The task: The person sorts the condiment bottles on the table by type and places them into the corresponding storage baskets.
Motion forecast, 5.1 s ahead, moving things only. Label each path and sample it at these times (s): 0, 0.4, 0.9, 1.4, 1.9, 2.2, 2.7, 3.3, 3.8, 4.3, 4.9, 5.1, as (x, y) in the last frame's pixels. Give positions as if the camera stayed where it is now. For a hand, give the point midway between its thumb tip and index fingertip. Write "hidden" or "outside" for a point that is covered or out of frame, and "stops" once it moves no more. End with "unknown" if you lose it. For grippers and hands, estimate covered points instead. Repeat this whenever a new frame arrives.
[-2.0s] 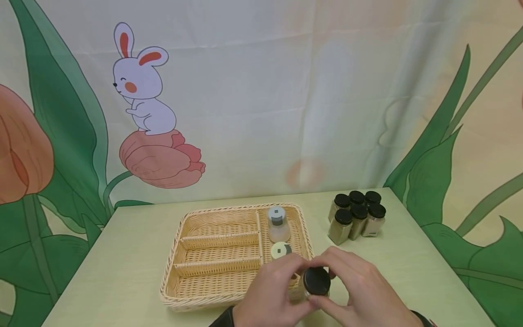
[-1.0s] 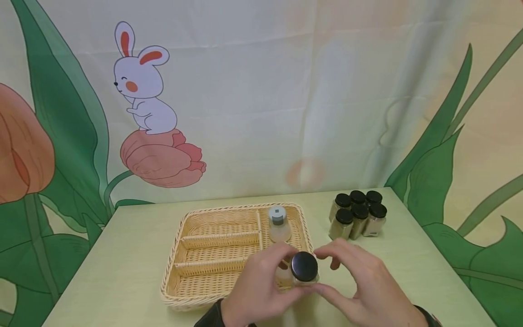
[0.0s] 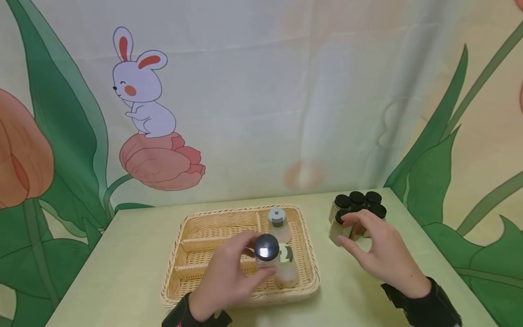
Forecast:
black-lidded glass spice jar: (267, 253) (242, 246) (215, 235) (201, 222) (197, 220) (197, 223) stops
black-lidded jar of pale seasoning: (378, 213) (378, 213) (378, 213) (378, 213) (378, 213) (378, 213) (378, 213) (378, 213) (376, 219) (377, 220) (386, 216) (391, 213)
left hand: (273, 254) (249, 244) (221, 232) (206, 219) (202, 217) (203, 222) (202, 224) (203, 225) (203, 225) (203, 222) (204, 214) (206, 214)
right hand: (337, 228) (350, 218) (361, 213) (368, 212) (370, 213) (369, 212) (370, 212) (370, 211) (371, 210) (372, 210) (382, 205) (388, 202)

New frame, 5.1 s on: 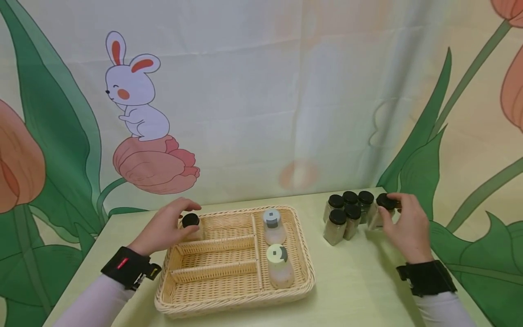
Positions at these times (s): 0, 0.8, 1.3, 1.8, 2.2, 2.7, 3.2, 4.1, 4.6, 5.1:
black-lidded jar of pale seasoning: (381, 211) (362, 214) (335, 234) (315, 262) (306, 277) (300, 286) (298, 291) (295, 291) (289, 285) (276, 267)
left hand: (201, 216) (229, 224) (260, 242) (289, 262) (299, 278) (301, 283) (301, 290) (298, 291) (294, 283) (280, 266)
right hand: (380, 201) (365, 204) (338, 225) (316, 252) (307, 269) (299, 280) (296, 289) (294, 292) (295, 282) (301, 270)

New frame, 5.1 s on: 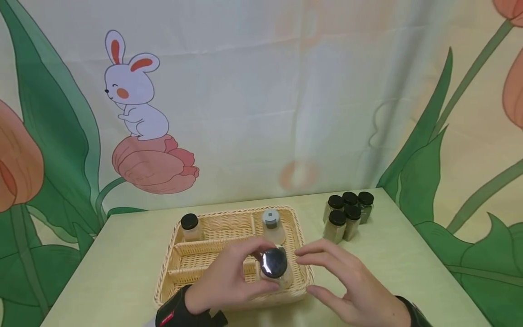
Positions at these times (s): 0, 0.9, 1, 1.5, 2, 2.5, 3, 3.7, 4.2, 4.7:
black-lidded jar of pale seasoning: (275, 268) (241, 225) (239, 222) (236, 216) (234, 218) (236, 220) (236, 222) stops
left hand: (279, 267) (246, 220) (244, 217) (240, 212) (239, 215) (240, 218) (241, 221) (241, 223) stops
right hand: (300, 270) (321, 229) (324, 227) (337, 217) (347, 212) stops

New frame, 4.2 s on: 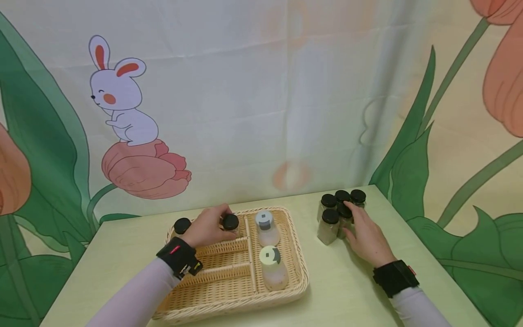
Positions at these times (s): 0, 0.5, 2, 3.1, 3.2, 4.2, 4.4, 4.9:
black-lidded jar of brown spice: (344, 219) (346, 219) (352, 208) (296, 245) (291, 251) (265, 278) (262, 279) (256, 284)
left hand: (237, 227) (237, 228) (229, 218) (277, 242) (281, 244) (283, 268) (282, 271) (279, 277)
right hand: (341, 213) (343, 213) (356, 201) (314, 233) (311, 238) (289, 263) (287, 265) (281, 272)

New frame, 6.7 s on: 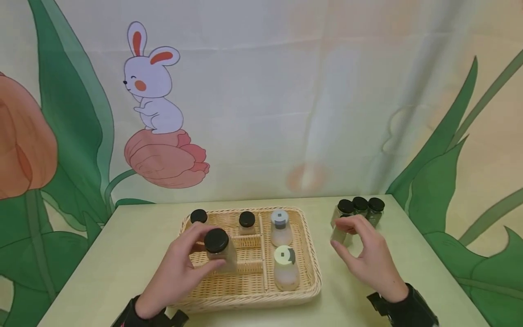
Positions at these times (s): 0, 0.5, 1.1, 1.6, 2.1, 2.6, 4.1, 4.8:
black-lidded jar of brown spice: (221, 250) (195, 235) (187, 242) (188, 246) (189, 247) stops
left hand: (224, 244) (198, 227) (191, 234) (192, 240) (195, 244) (196, 247) (193, 240) (199, 241)
right hand: (330, 230) (343, 224) (342, 226) (341, 226) (341, 227) (341, 226) (343, 226) (345, 221)

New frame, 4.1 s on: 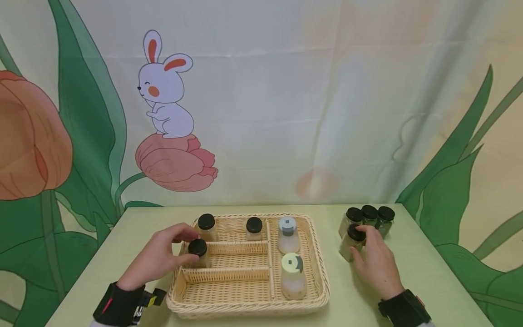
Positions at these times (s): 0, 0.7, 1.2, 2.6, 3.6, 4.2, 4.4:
black-lidded jar of tan spice: (352, 243) (351, 239) (344, 242) (276, 311) (273, 313) (260, 298) (254, 286)
left hand: (201, 244) (207, 244) (222, 254) (278, 304) (279, 307) (266, 289) (258, 276)
right hand: (351, 234) (354, 229) (351, 232) (291, 315) (288, 320) (289, 315) (292, 306)

